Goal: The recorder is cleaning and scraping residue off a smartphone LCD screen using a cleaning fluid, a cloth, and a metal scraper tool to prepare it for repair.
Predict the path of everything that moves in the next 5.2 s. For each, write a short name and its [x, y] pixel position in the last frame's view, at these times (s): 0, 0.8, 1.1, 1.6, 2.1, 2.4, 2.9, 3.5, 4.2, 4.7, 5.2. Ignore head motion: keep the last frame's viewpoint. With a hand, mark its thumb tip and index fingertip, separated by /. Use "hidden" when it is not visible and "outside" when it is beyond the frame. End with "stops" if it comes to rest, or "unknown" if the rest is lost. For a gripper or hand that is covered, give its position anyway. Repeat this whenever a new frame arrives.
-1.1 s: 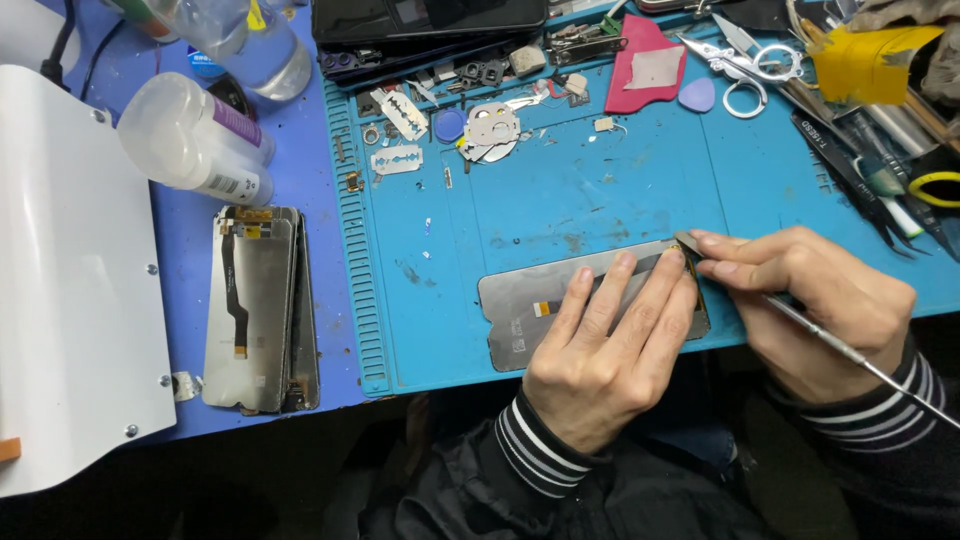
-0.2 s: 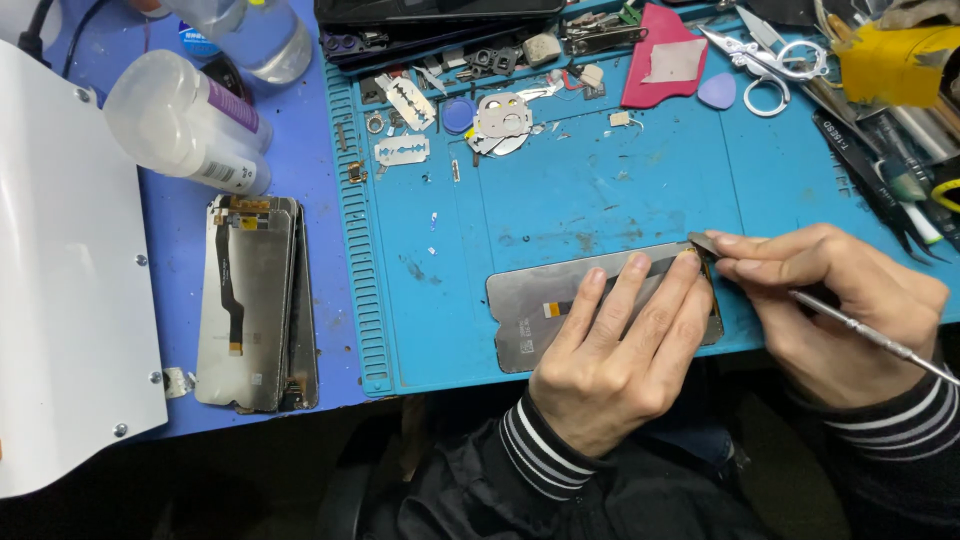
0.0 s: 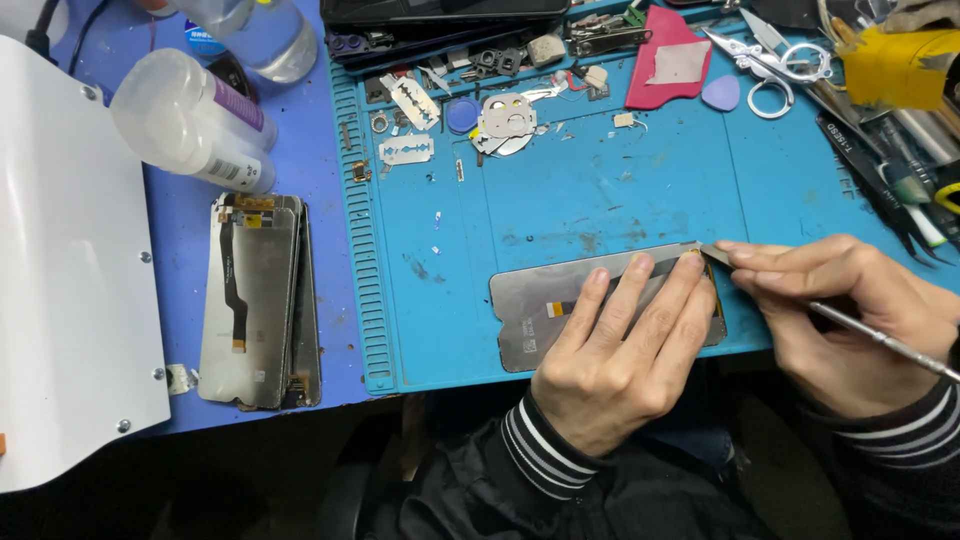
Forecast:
metal scraper tool: [843, 320] [835, 299] [842, 297] [836, 304] [828, 311] [835, 293] [828, 309] [835, 293] [840, 288] [862, 309] [914, 285]
left hand: [705, 299]/[709, 282] [702, 301]/[705, 284] [704, 299]/[705, 282] [703, 303]/[706, 286] [702, 302]/[702, 283] [705, 305]/[703, 283] [703, 306]/[700, 285] [704, 306]/[703, 287] [706, 308]/[702, 287] [701, 325]/[704, 311] [668, 432]/[684, 424]
right hand: [735, 265]/[761, 291] [719, 254]/[749, 279] [732, 258]/[765, 288] [718, 255]/[744, 280] [714, 257]/[740, 280] [729, 256]/[754, 280] [718, 259]/[733, 277] [721, 258]/[754, 284] [729, 253]/[775, 278] [732, 242]/[758, 259] [831, 238]/[853, 250]

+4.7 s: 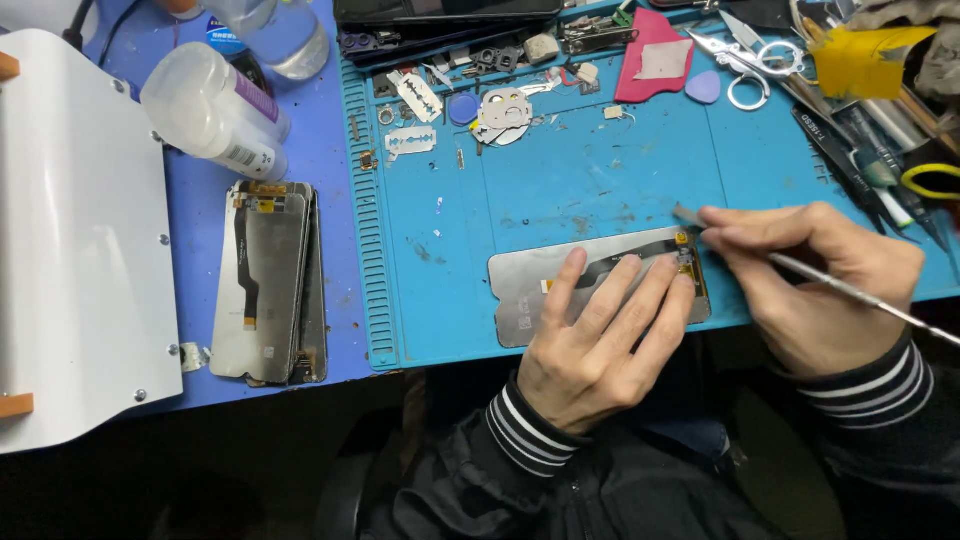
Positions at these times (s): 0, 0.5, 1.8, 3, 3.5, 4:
metal scraper tool: [828, 280] [871, 255] [576, 217] hidden hidden hidden
left hand: [683, 297]/[686, 283] [652, 391]/[667, 387] [580, 421]/[593, 409] [593, 396]/[618, 379] [586, 400]/[604, 382] [597, 404]/[621, 392]
right hand: [711, 224]/[735, 238] [798, 214]/[819, 226] [581, 209]/[565, 207] unknown

